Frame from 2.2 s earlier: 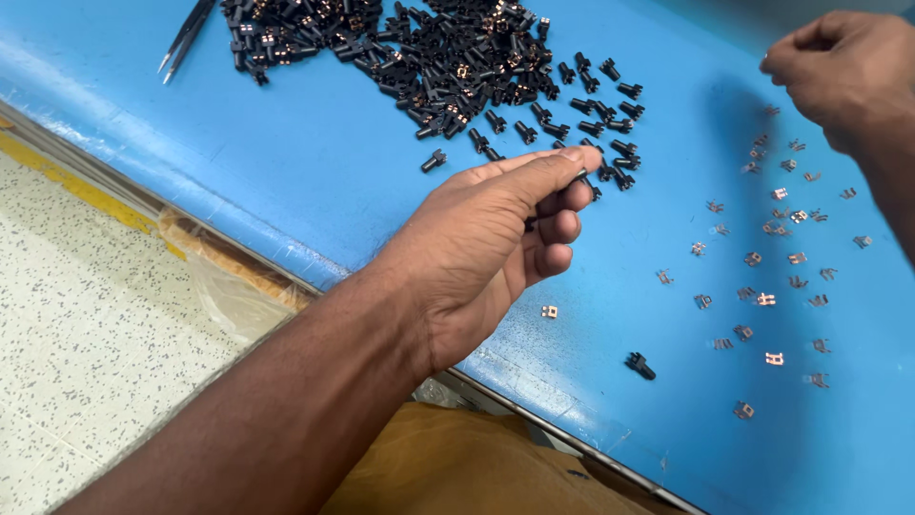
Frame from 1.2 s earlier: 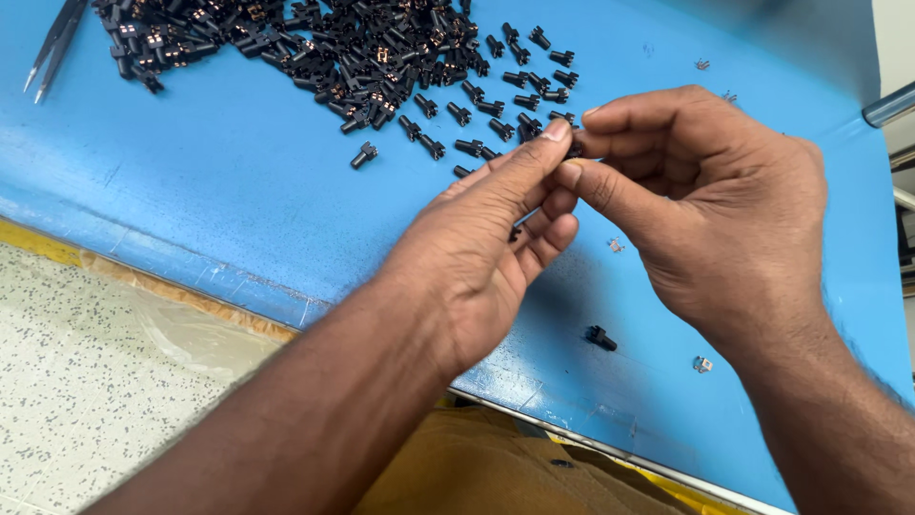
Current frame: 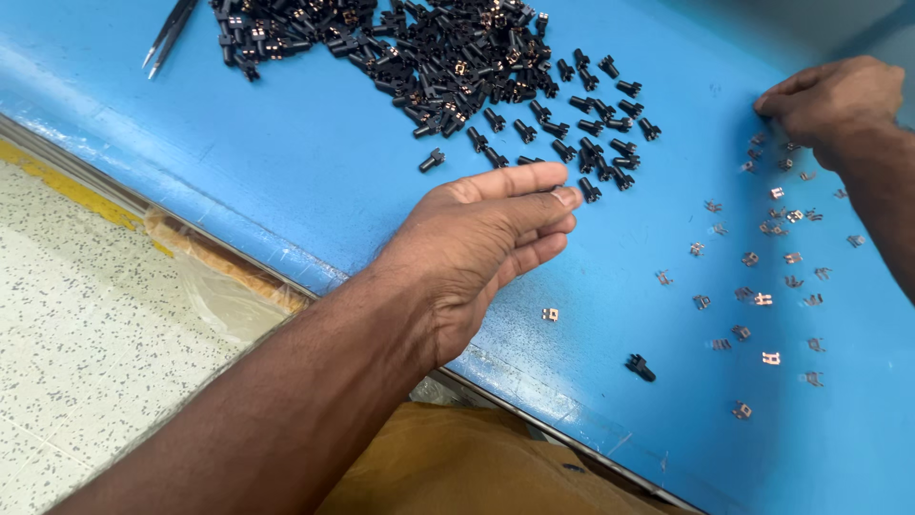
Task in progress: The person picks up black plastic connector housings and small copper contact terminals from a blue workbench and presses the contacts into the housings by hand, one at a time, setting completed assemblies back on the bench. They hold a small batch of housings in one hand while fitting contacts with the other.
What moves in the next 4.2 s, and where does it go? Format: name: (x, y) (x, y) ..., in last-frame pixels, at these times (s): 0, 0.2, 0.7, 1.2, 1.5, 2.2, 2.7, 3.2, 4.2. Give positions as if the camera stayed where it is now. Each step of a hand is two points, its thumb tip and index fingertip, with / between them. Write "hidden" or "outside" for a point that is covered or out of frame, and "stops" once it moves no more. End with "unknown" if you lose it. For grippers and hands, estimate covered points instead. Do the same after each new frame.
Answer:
black connector housing: hidden hidden (632, 163) (594, 216) (620, 175) (667, 101) stops
black connector housing: (640, 368) (640, 368) (640, 368) (640, 368) (640, 368) (640, 368) (627, 308) (631, 274) (639, 201)
copper contact terminal: (662, 278) (662, 278) (662, 278) (662, 278) (662, 278) (662, 278) (660, 279) (659, 280) (662, 201)
left hand: (567, 201)/(558, 184) (553, 197)/(553, 194) (622, 136)/(620, 155) (602, 184)/(592, 208) (585, 175)/(565, 205) (561, 227)/(564, 229) (654, 264)/(659, 294) (561, 203)/(569, 214) (641, 165)/(640, 202)
right hand: (762, 107)/(772, 106) (758, 83)/(773, 74) (672, 175)/(702, 146) (606, 227)/(619, 213) (672, 153)/(689, 154) (684, 329)/(681, 312) (674, 326)/(679, 306) (656, 297)/(660, 274) (667, 225)/(661, 192)

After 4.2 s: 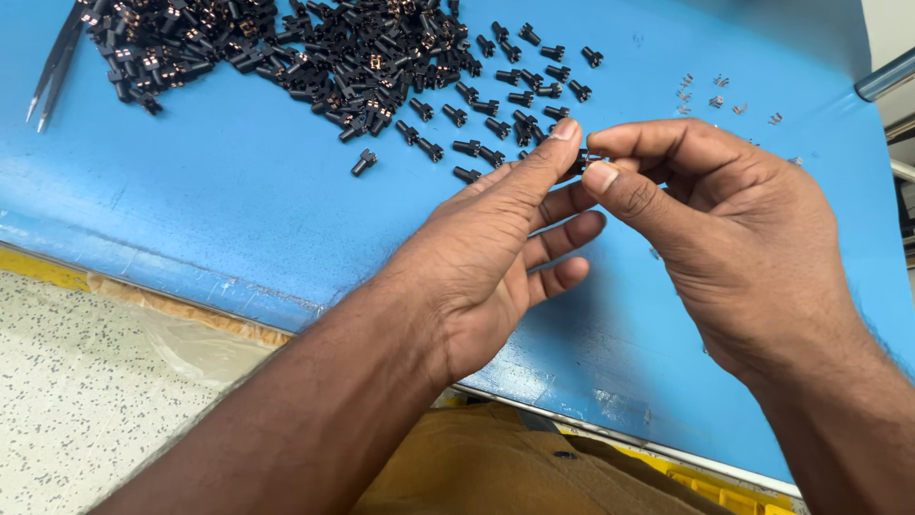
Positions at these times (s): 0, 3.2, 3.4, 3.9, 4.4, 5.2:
black connector housing: (578, 162) (499, 182) stops
black connector housing: hidden hidden hidden hidden (516, 203) (617, 198)
copper contact terminal: (664, 177) (664, 177) (664, 177) hidden hidden (652, 197)
right hand: (605, 181)/(595, 148) (843, 369)/(863, 395) (847, 372)/(868, 395) (667, 193)/(686, 176) (681, 174)/(686, 173) (686, 217)/(678, 183)

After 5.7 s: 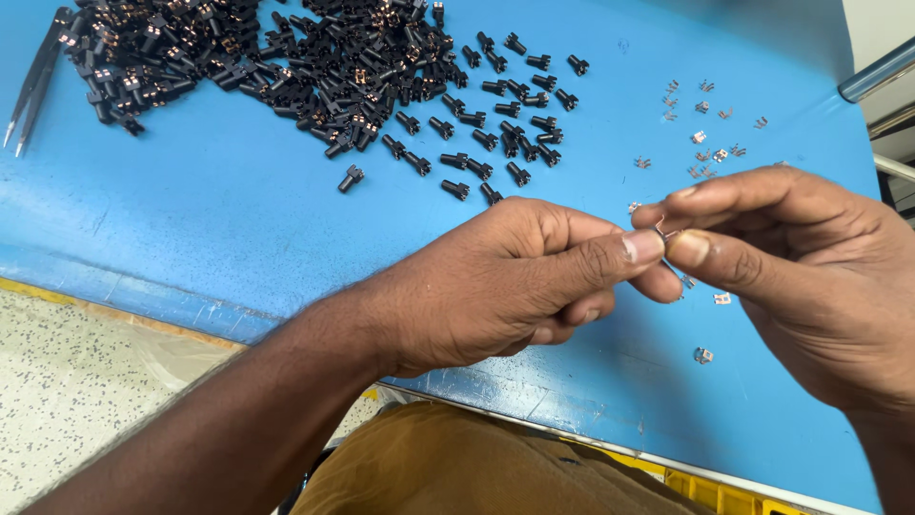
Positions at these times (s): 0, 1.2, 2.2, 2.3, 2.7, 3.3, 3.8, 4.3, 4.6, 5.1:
black connector housing: hidden hidden (507, 162) (536, 149) (565, 176) (574, 136) (577, 125) stops
black connector housing: hidden hidden hidden hidden hidden hidden hidden hidden (485, 193) (550, 141)
handful of black connector housings: hidden hidden (483, 218) (492, 218) (503, 236) (505, 282) (498, 250) (485, 227) (489, 232) (516, 218)
copper contact terminal: (642, 163) hidden (613, 117) (591, 128) (573, 155) hidden hidden hidden hidden hidden
copper contact terminal: (672, 86) (672, 86) (672, 86) (672, 86) (672, 86) (672, 86) (672, 86) (661, 90) (652, 94) (632, 102)
left hand: (642, 246)/(662, 312) (484, 168)/(470, 172) (501, 125)/(524, 147) (517, 123)/(532, 143) (546, 148)/(558, 157) (582, 224)/(567, 233) (515, 191)/(525, 206) (484, 166)/(516, 167) (462, 153)/(510, 169) (534, 116)/(545, 153)
right hand: (698, 247)/(685, 210) (550, 191)/(563, 180) (638, 132)/(641, 104) (619, 141)/(620, 107) (595, 165)/(598, 131) (608, 244)/(590, 211) (594, 134)/(605, 125) (673, 76)/(697, 77) (661, 66)/(675, 68) (653, 78)/(632, 93)

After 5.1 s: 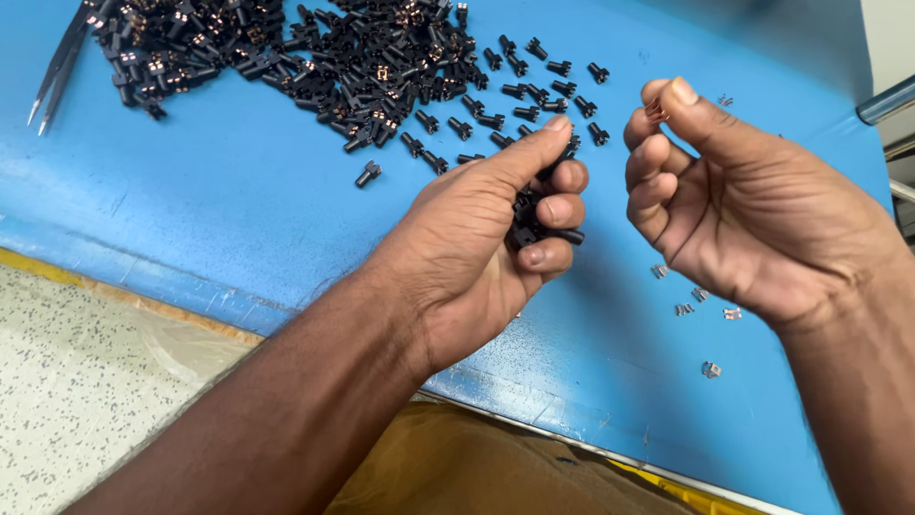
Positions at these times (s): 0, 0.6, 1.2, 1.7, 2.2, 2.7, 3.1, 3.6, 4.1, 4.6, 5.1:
black connector housing: (569, 147) (592, 147) hidden hidden (586, 92) stops
black connector housing: hidden hidden hidden hidden hidden (539, 182) (556, 187) (573, 198) (583, 205) (628, 145) (609, 111)
handful of black connector housings: (532, 222) (538, 234) (524, 280) (489, 213) (518, 249) (516, 231) (522, 237) (525, 251) (531, 261) (533, 256) (495, 242)
copper contact terminal: (656, 112) (604, 139) hidden hidden hidden hidden hidden hidden hidden hidden hidden
copper contact terminal: (691, 120) (691, 120) (691, 120) hidden hidden hidden hidden (612, 186) (591, 201) hidden hidden
left hand: (557, 120)/(565, 158) (562, 129)/(586, 150) (571, 196)/(574, 210) (496, 160)/(516, 167) (519, 206)/(543, 214) (531, 165)/(554, 184) (545, 172)/(568, 186) (556, 182)/(571, 202) (556, 188)/(567, 204) (567, 173)/(572, 206) (505, 193)/(521, 194)
right hand: (678, 89)/(656, 103) (639, 116)/(619, 140) (600, 217)/(585, 222) (613, 74)/(619, 82) (691, 80)/(695, 78) (684, 103)/(699, 102) (694, 132)/(677, 117) (623, 208)/(624, 171) (591, 223)/(601, 162) (630, 165)/(641, 137) (673, 112)/(687, 101)

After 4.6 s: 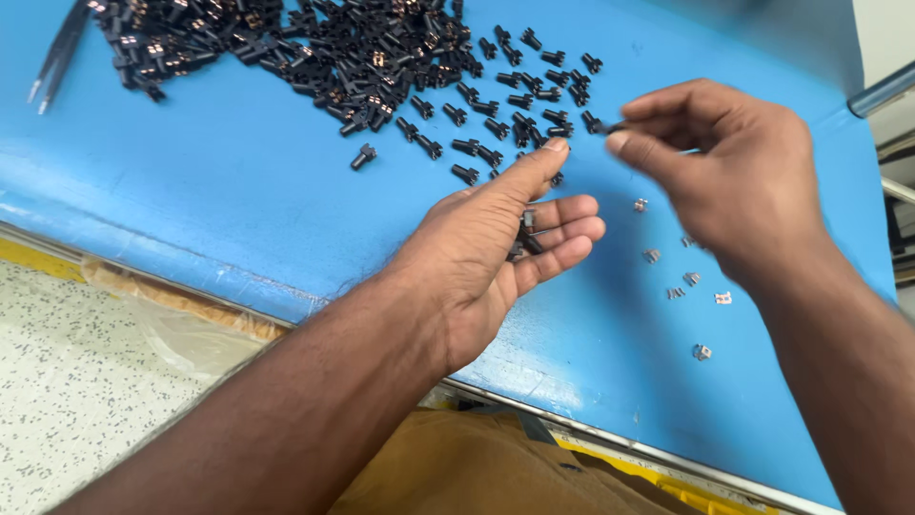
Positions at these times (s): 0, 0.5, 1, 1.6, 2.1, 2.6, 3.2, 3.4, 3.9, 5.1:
black connector housing: (618, 127) (601, 96) stops
black connector housing: hidden hidden (539, 177) (532, 189) (570, 188) (601, 142) (586, 146) stops
black connector housing: hidden hidden hidden hidden hidden (536, 211) (547, 198) (554, 179) (584, 146) (616, 178)
handful of black connector housings: (525, 237) (488, 224) (497, 210) (494, 222) (500, 244) (492, 242) (481, 248) (484, 240) (511, 224) (524, 246)
copper contact terminal: hidden hidden hidden (596, 149) (572, 179) hidden hidden hidden hidden hidden
copper contact terminal: (707, 138) (707, 138) (707, 138) (707, 138) (707, 138) hidden hidden hidden (661, 107) hidden
left hand: (558, 153)/(563, 188) (497, 175)/(514, 178) (538, 145)/(544, 142) (530, 162)/(542, 156) (558, 191)/(562, 182) (547, 187)/(544, 184) (535, 197)/(536, 193) (543, 178)/(546, 182) (564, 155)/(573, 148) (589, 178)/(602, 176)
right hand: (622, 149)/(632, 122) (667, 103)/(681, 93) (682, 125)/(689, 115) (609, 165)/(600, 145) (595, 205)/(585, 189) (617, 161)/(616, 153) (704, 142)/(726, 142) (708, 145)/(728, 147) (676, 122)/(722, 69) (654, 171)/(657, 95)

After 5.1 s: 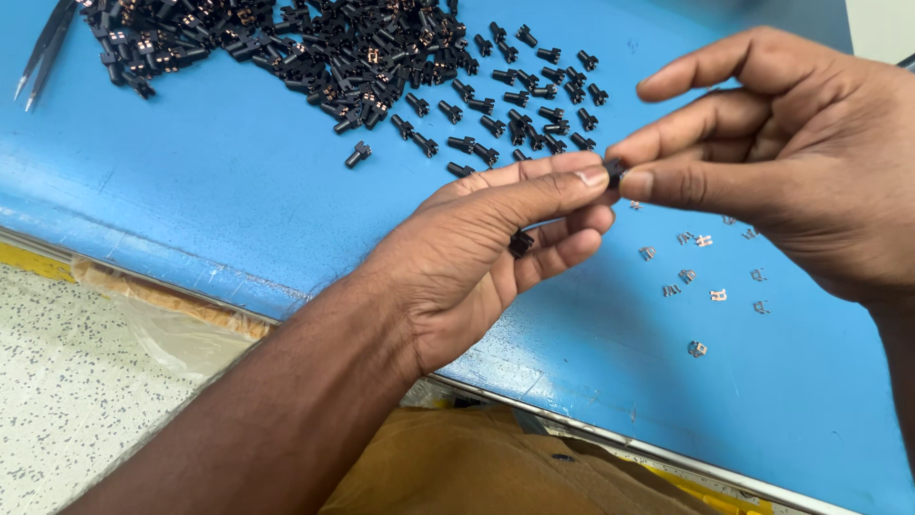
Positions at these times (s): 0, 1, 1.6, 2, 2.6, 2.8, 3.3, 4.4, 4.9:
black connector housing: (613, 173) (612, 88) stops
black connector housing: hidden hidden hidden hidden (606, 198) (604, 201) (629, 144) (608, 120) (608, 120)
handful of black connector housings: (520, 243) (492, 257) (496, 239) (521, 216) hidden hidden hidden hidden (579, 185)
copper contact terminal: hidden hidden hidden (648, 166) (615, 193) (616, 200) hidden hidden hidden
copper contact terminal: (707, 107) (707, 107) (707, 107) (707, 107) (707, 107) (707, 107) hidden hidden (619, 178)
left hand: (586, 174)/(598, 172) (563, 197)/(541, 191) (528, 169)/(527, 174) (542, 169)/(542, 164) (588, 202)/(602, 185) (583, 208)/(594, 202) (578, 221)/(557, 222) (514, 199)/(525, 193) (566, 178)/(578, 180)
right hand: (651, 166)/(653, 90) (698, 70)/(712, 71) (704, 64)/(716, 58) (669, 179)/(669, 161) (639, 203)/(649, 172) (641, 212)/(647, 177) (650, 154)/(660, 134) (704, 117)/(711, 118) (626, 190)/(629, 175)

